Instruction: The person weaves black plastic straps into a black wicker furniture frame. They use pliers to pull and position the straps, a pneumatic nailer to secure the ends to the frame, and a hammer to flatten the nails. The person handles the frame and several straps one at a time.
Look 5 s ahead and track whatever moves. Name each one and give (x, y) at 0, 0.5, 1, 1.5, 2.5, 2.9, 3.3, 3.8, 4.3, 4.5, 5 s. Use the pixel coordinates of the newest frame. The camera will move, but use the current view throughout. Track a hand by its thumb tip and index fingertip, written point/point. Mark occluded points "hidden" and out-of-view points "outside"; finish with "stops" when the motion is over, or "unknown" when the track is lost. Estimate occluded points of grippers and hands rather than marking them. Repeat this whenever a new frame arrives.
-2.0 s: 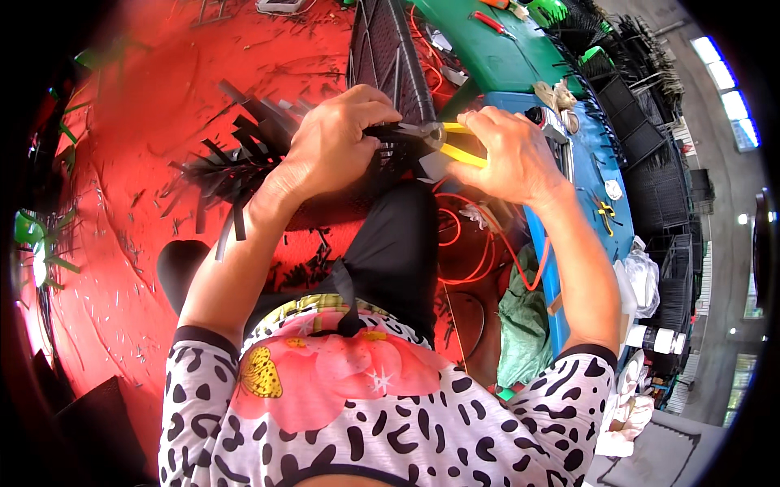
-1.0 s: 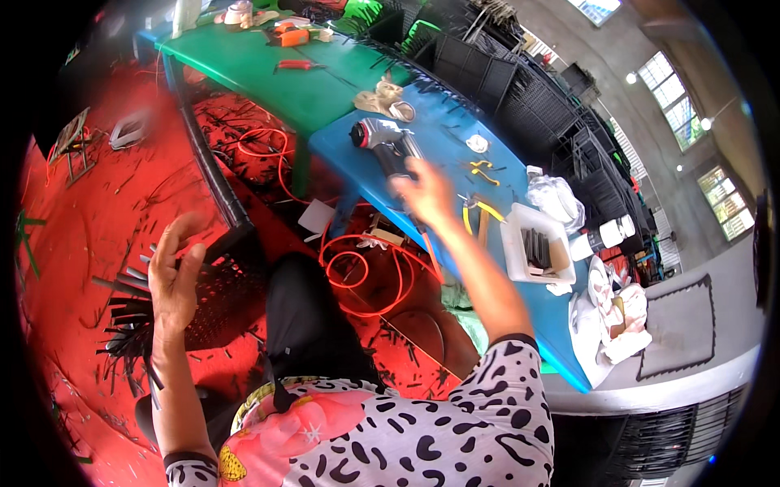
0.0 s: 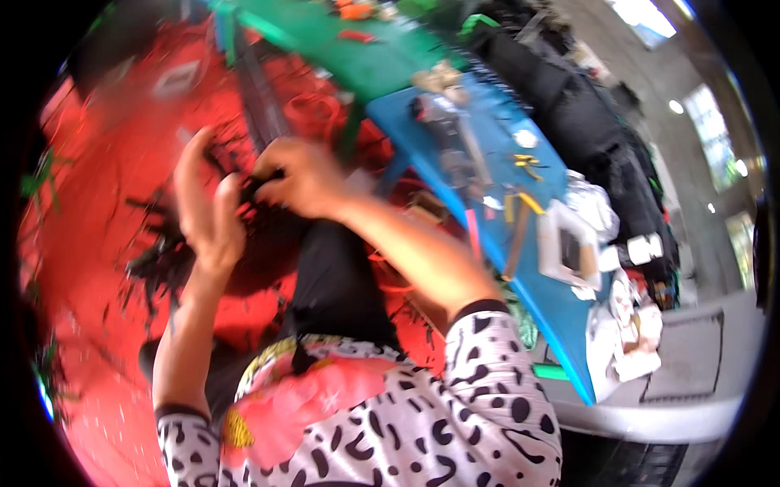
black wicker furniture frame: (256, 195) (254, 190) (256, 193) (254, 191) (274, 191) (286, 187) (287, 186) (284, 187) (284, 188) (283, 188) (264, 188)
black plastic strap: hidden (284, 124) (290, 121) (261, 138) hidden hidden hidden hidden hidden hidden hidden
left hand: (225, 175)/(201, 135) (280, 180)/(277, 167) (281, 188)/(267, 175) (281, 185)/(256, 181) (266, 192)/(276, 169) (262, 202)/(275, 169) (261, 209)/(278, 171) (260, 208)/(278, 171) (259, 206)/(276, 171) (261, 206)/(277, 171) (263, 201)/(268, 177)
right hand: (258, 191)/(260, 170) (272, 147)/(286, 152) (278, 131)/(280, 138) (251, 112)/(262, 120) (276, 155)/(280, 150) (269, 170)/(268, 170) (272, 180)/(269, 188) (268, 188)/(261, 197) (266, 189)/(256, 197) (267, 189)/(258, 204) (287, 196)/(276, 175)

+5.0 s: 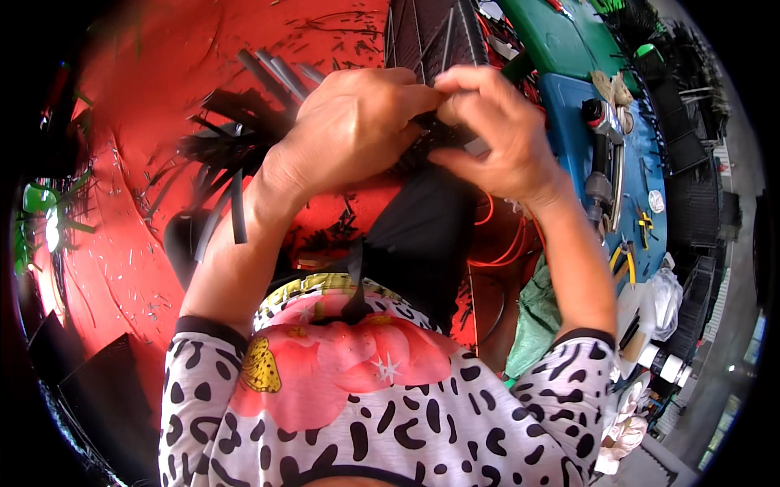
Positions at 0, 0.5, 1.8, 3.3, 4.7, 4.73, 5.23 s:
black wicker furniture frame: (414, 110) (405, 105) (431, 108) (373, 102) (403, 112) (409, 110) (421, 121)
gray and red pneumatic nailer: (604, 156) (604, 156) (599, 147) (550, 211) (613, 175) (611, 178) (609, 155)
left hand: (403, 123)/(424, 98) (407, 120)/(428, 88) (412, 119)/(421, 100) (413, 112)/(436, 90) (406, 113)/(409, 89) (402, 114)/(407, 91) (371, 116)/(387, 82)
right hand: (440, 134)/(443, 105) (461, 95)/(477, 100) (580, 115)/(608, 113) (541, 289)/(547, 276) (597, 169)/(611, 161) (593, 166)/(609, 161) (619, 169)/(639, 169)

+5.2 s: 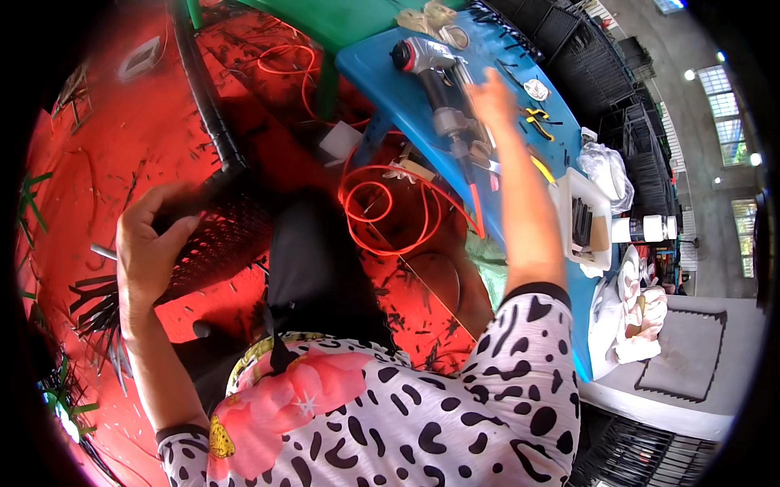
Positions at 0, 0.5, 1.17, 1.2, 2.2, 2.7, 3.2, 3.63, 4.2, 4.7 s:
black wicker furniture frame: (217, 195) (215, 201) (171, 220) (170, 221) (164, 227) (164, 227) (185, 196) (184, 207) (197, 201) (210, 190)
yellow-handled pliers: (539, 167) (544, 145) (220, 178) (220, 178) (393, 185) (464, 195) stops
black plastic strap: hidden hidden hidden hidden hidden (226, 144) (231, 137) (181, 155) hidden hidden
left hand: (184, 218)/(182, 182) (191, 202)/(179, 138) (185, 209)/(170, 138) (185, 210)/(170, 139) (146, 181)/(150, 133) (148, 184)/(118, 140) (227, 201)/(198, 186) (208, 200)/(189, 195) (197, 212)/(198, 182) (194, 207)/(201, 177)
right hand: (466, 84)/(489, 71) (524, 140)/(535, 129) (266, 168)/(262, 129) (265, 168)/(261, 130) (355, 99)/(359, 66) (209, 173)/(210, 164) (201, 163)/(215, 182) (157, 135)/(179, 134) (178, 160)/(195, 140) (216, 155)/(216, 156)

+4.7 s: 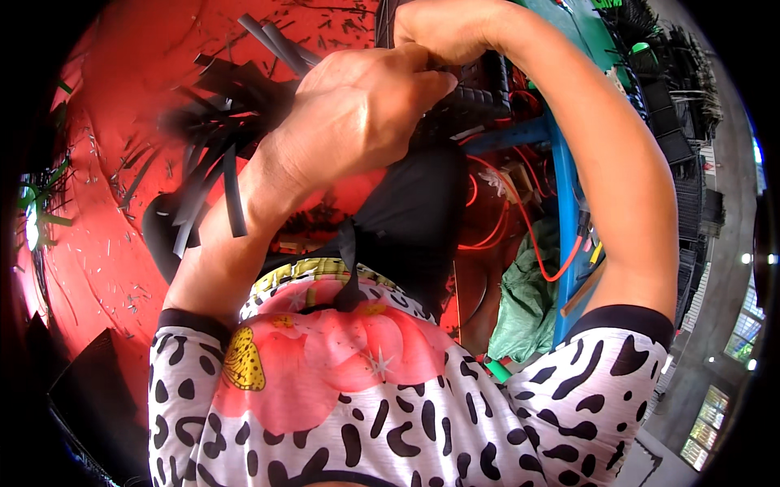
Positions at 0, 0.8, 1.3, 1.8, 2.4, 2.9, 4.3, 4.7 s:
black wicker furniture frame: (427, 91) (445, 105) (442, 101) (440, 97) (433, 100) (445, 102) (415, 74) (417, 72)
left hand: (411, 93)/(444, 76) (412, 101)/(454, 85) (408, 98)/(450, 77) (404, 100)/(446, 77) (406, 95)/(450, 77) (412, 95)/(455, 81) (403, 86)/(432, 66) (417, 97)/(411, 68)
right hand: (431, 65)/(423, 64) (417, 91)/(403, 98) (411, 73)/(373, 77) (426, 81)/(397, 86) (416, 85)/(395, 85) (424, 89)/(375, 84) (428, 126)/(453, 132) (446, 88)/(467, 90)

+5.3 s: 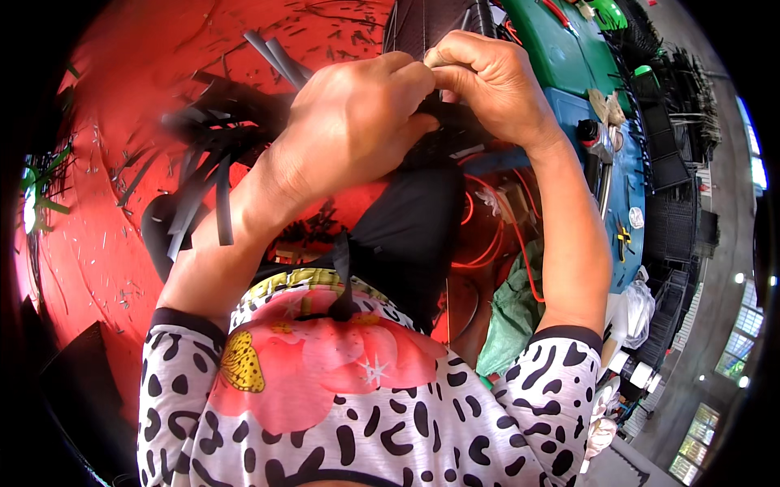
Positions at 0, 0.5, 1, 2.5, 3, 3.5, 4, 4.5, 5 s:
black wicker furniture frame: (420, 103) (429, 116) (434, 104) (419, 72) (413, 70) (416, 72) (429, 82) (412, 84) (342, 59)
gray and red pneumatic nailer: (597, 158) (597, 158) (597, 158) (592, 180) (594, 179) (598, 184) (623, 198) (587, 172) (594, 185)
left hand: (418, 119)/(424, 84) (420, 119)/(441, 96) (447, 79)/(451, 65) (444, 82)/(456, 64) (449, 87)/(463, 73) (454, 89)/(461, 74) (441, 78)/(444, 63) (407, 64)/(411, 48) outside
right hand: (423, 67)/(429, 70) (490, 60)/(511, 38) (458, 118)/(494, 80) (579, 246)/(570, 231) (585, 243)/(573, 224) (591, 230)/(568, 189) (622, 196)/(622, 184) (574, 159)/(599, 160) (486, 208)/(504, 194)

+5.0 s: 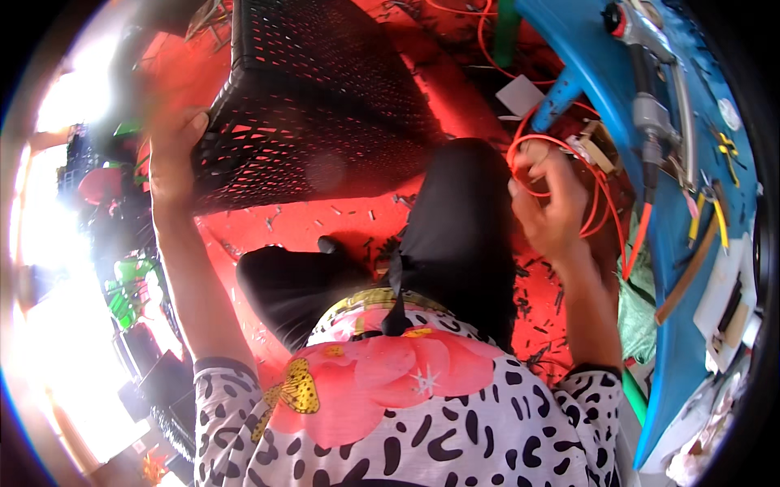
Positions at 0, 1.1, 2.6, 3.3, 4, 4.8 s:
black wicker furniture frame: (299, 110) (286, 122) (310, 128) (324, 125) (314, 114) (318, 113)
wooden-handled hammer: (691, 262) (691, 262) (707, 242) (658, 154) (304, 125) (302, 142)
left hand: (202, 112)/(213, 109) (162, 140)/(172, 115) (286, 103)/(283, 67) (312, 100)/(293, 51) (331, 102)/(274, 39) (330, 107)/(283, 44)
right hand: (516, 177)/(525, 152) (489, 199)/(494, 181) (703, 214)/(709, 215) (649, 168)/(674, 127) (486, 147)/(421, 73) (485, 171)/(430, 86)

